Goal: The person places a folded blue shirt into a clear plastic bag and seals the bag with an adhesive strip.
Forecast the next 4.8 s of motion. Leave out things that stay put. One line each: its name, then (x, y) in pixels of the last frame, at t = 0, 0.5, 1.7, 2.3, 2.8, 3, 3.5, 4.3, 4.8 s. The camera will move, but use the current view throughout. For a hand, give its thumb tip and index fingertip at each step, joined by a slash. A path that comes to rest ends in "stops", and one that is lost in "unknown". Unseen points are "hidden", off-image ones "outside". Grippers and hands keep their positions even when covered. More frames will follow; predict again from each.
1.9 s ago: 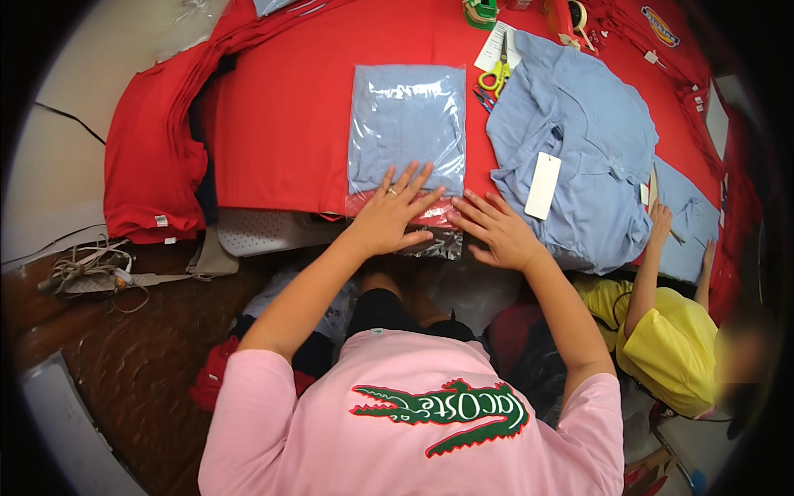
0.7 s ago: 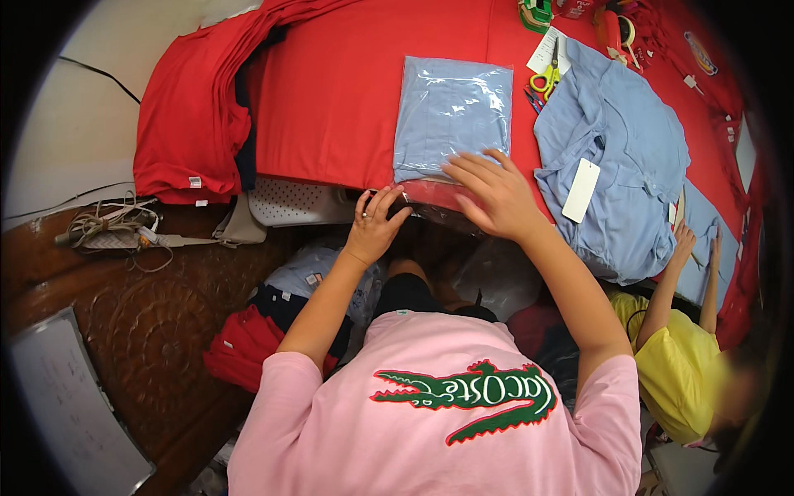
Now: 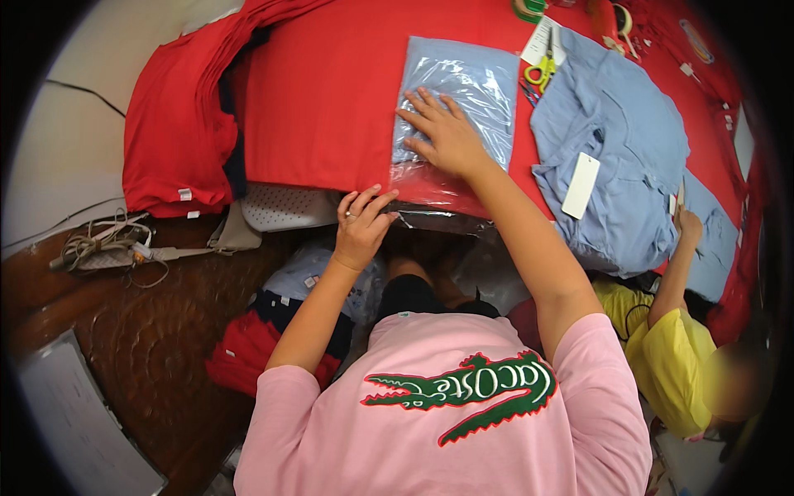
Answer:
blue shirt packed in clear bag: (455, 114) (451, 119) (446, 130) (446, 134) (442, 133) (425, 149) outside outside outside
clear plastic bag: hidden hidden hidden hidden hidden hidden hidden outside (341, 21)
left hand: (394, 217)/(389, 221) (386, 215)/(387, 216) (403, 137)/(396, 121) (455, 118)/(457, 89) (415, 136)/(420, 137) (342, 147)/(404, 166) outside outside (332, 45)/(323, 44)
right hand: (406, 140)/(399, 107) (488, 226)/(473, 198) (499, 150)/(513, 133) (460, 131)/(469, 98) (459, 114)/(461, 59) (445, 128)/(441, 99) unknown

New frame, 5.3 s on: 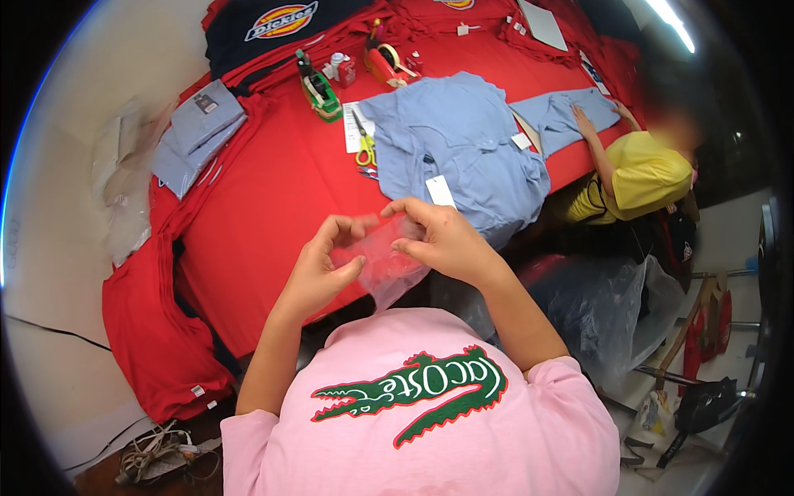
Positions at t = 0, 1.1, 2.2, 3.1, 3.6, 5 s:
left hand: (365, 259)/(362, 245) (502, 276)/(515, 256) (476, 277)/(498, 243) (444, 232)/(450, 224) (445, 297)/(475, 259) (465, 267)/(468, 247)
right hand: (398, 250)/(393, 220) (480, 291)/(481, 286) (443, 270)/(442, 262) (428, 251)/(434, 246) (452, 253)/(466, 230) (481, 289)/(479, 270)

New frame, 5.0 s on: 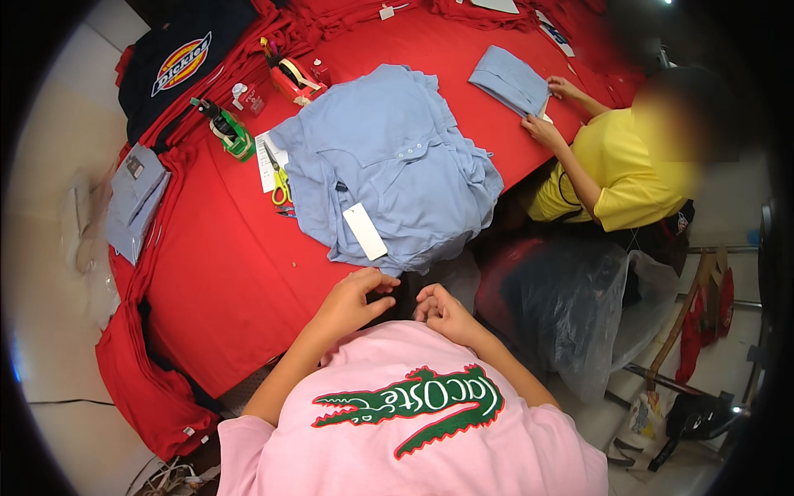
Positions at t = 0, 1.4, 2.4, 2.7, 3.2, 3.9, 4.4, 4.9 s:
clear plastic bag: hidden (278, 371) (282, 408) (293, 381) (346, 372) (367, 349) (383, 326) (381, 325)
left hand: (392, 307)/(396, 282) (267, 382)/(264, 375) (260, 411)/(260, 407) (299, 407)/(295, 394) (333, 398)/(334, 392) (343, 368)/(345, 365) (358, 353)/(361, 349) (365, 355)/(363, 352)
right hand: (424, 318)/(419, 298) (267, 388)/(238, 350) (286, 389)/(281, 386) (326, 387)/(324, 383) (374, 375)/(377, 372) (401, 353)/(403, 350) (420, 331)/(420, 328) (414, 320)/(414, 316)

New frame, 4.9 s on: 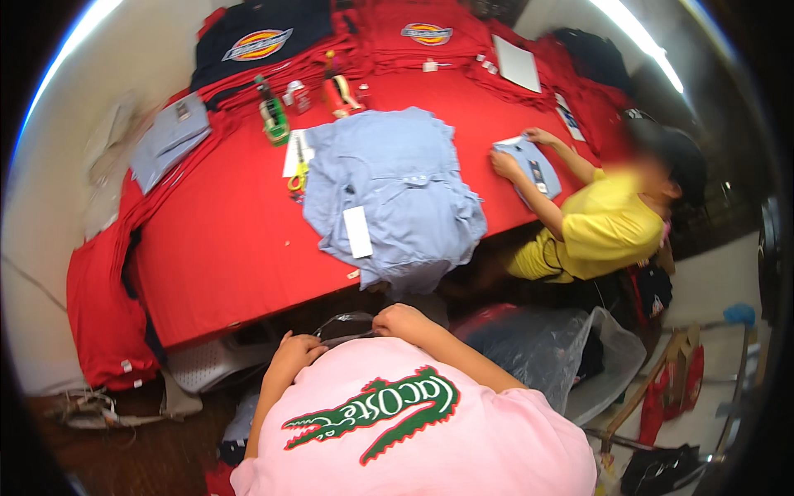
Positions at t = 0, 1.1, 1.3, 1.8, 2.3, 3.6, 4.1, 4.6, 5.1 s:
clear plastic bag: (346, 327) (357, 320) (357, 323) (347, 314) (317, 328) (286, 329) (288, 336) (274, 344) (275, 351)
folded blue shirt with dark tag: (528, 170) (528, 170) (528, 170) (273, 240) (279, 257) (271, 263) stops
blue thread snips: (298, 197) (298, 197) (298, 197) (298, 197) (298, 197) (298, 197) (295, 198) (314, 210) (286, 325)
left hand: (324, 350)/(322, 349) (314, 310)/(313, 310) (307, 305)/(317, 308) (255, 291)/(253, 291) (265, 298)/(258, 293) (264, 321)/(259, 315) (263, 344)/(268, 340) (254, 349)/(260, 345) (260, 355)/(263, 352)
right hand: (378, 332)/(379, 329) (387, 337)/(386, 335) (390, 334)/(388, 333) (344, 296)/(345, 278) (325, 298)/(335, 299) (308, 334)/(307, 331) (305, 217)/(308, 206) (317, 218)/(319, 213) (286, 331)/(294, 323)

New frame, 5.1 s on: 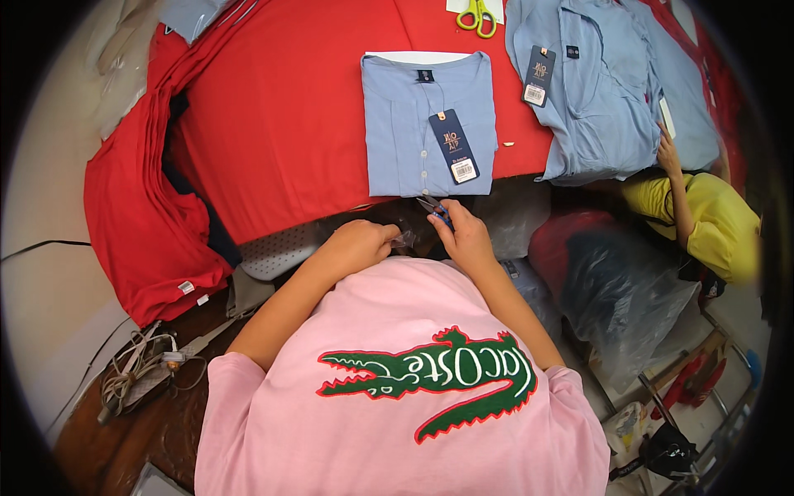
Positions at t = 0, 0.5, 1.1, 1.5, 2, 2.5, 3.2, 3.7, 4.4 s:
clear plastic bag: (407, 239) (401, 240) (402, 238) (394, 238) (395, 242) (431, 227) (438, 204) (445, 211) (452, 215)
folded blue shirt with dark tag: (429, 125) (429, 125) (429, 125) (429, 125) (429, 125) (429, 125) (429, 125) (434, 133) (426, 150)
blue thread snips: (435, 210) (437, 204) (510, 137) (508, 86) (513, 95) stops
left hand: (387, 245)/(388, 240) (381, 248)/(384, 241) (384, 245)/(387, 237) (377, 244)/(382, 237) (377, 252)/(383, 246) (398, 243)/(397, 238) (385, 200)/(380, 199) (389, 199)/(384, 200) (385, 206)/(382, 208)
right hand: (432, 217)/(442, 207) (429, 213)/(439, 208) (493, 144)/(507, 137) (505, 97)/(508, 80) (470, 234)/(465, 206) (472, 234)/(467, 230) (488, 169)/(491, 161) (488, 167)/(492, 160) (494, 175)/(498, 168)

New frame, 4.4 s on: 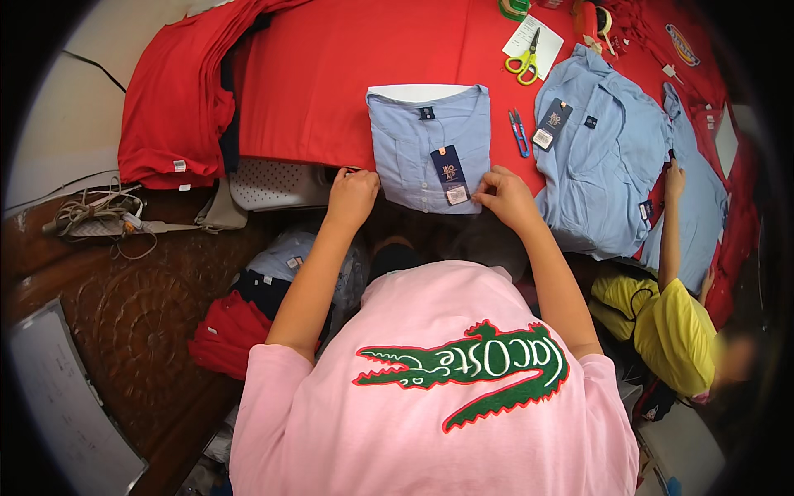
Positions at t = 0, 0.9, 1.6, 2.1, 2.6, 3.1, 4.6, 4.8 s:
clear plastic bag: (428, 217) (434, 198) (433, 168) (428, 143) outside (411, 64) stops
folded blue shirt with dark tag: (431, 149) (435, 147) (433, 139) (427, 135) outside (407, 68) (412, 47) (413, 48)
left hand: (376, 184)/(372, 185) (386, 155)/(379, 151) (390, 123)/(380, 120) (381, 86)/(374, 90) (325, 20)/(316, 16) (381, 138)/(386, 116) (406, 130)/(428, 84) (401, 140)/(424, 107)
right hand: (479, 198)/(486, 194) (493, 168)/(498, 163) (490, 137)/(494, 131) (497, 99)/(501, 98) (520, 49)/(523, 43) (432, 173)/(428, 155) (424, 162)/(420, 139) (448, 132)/(465, 134)

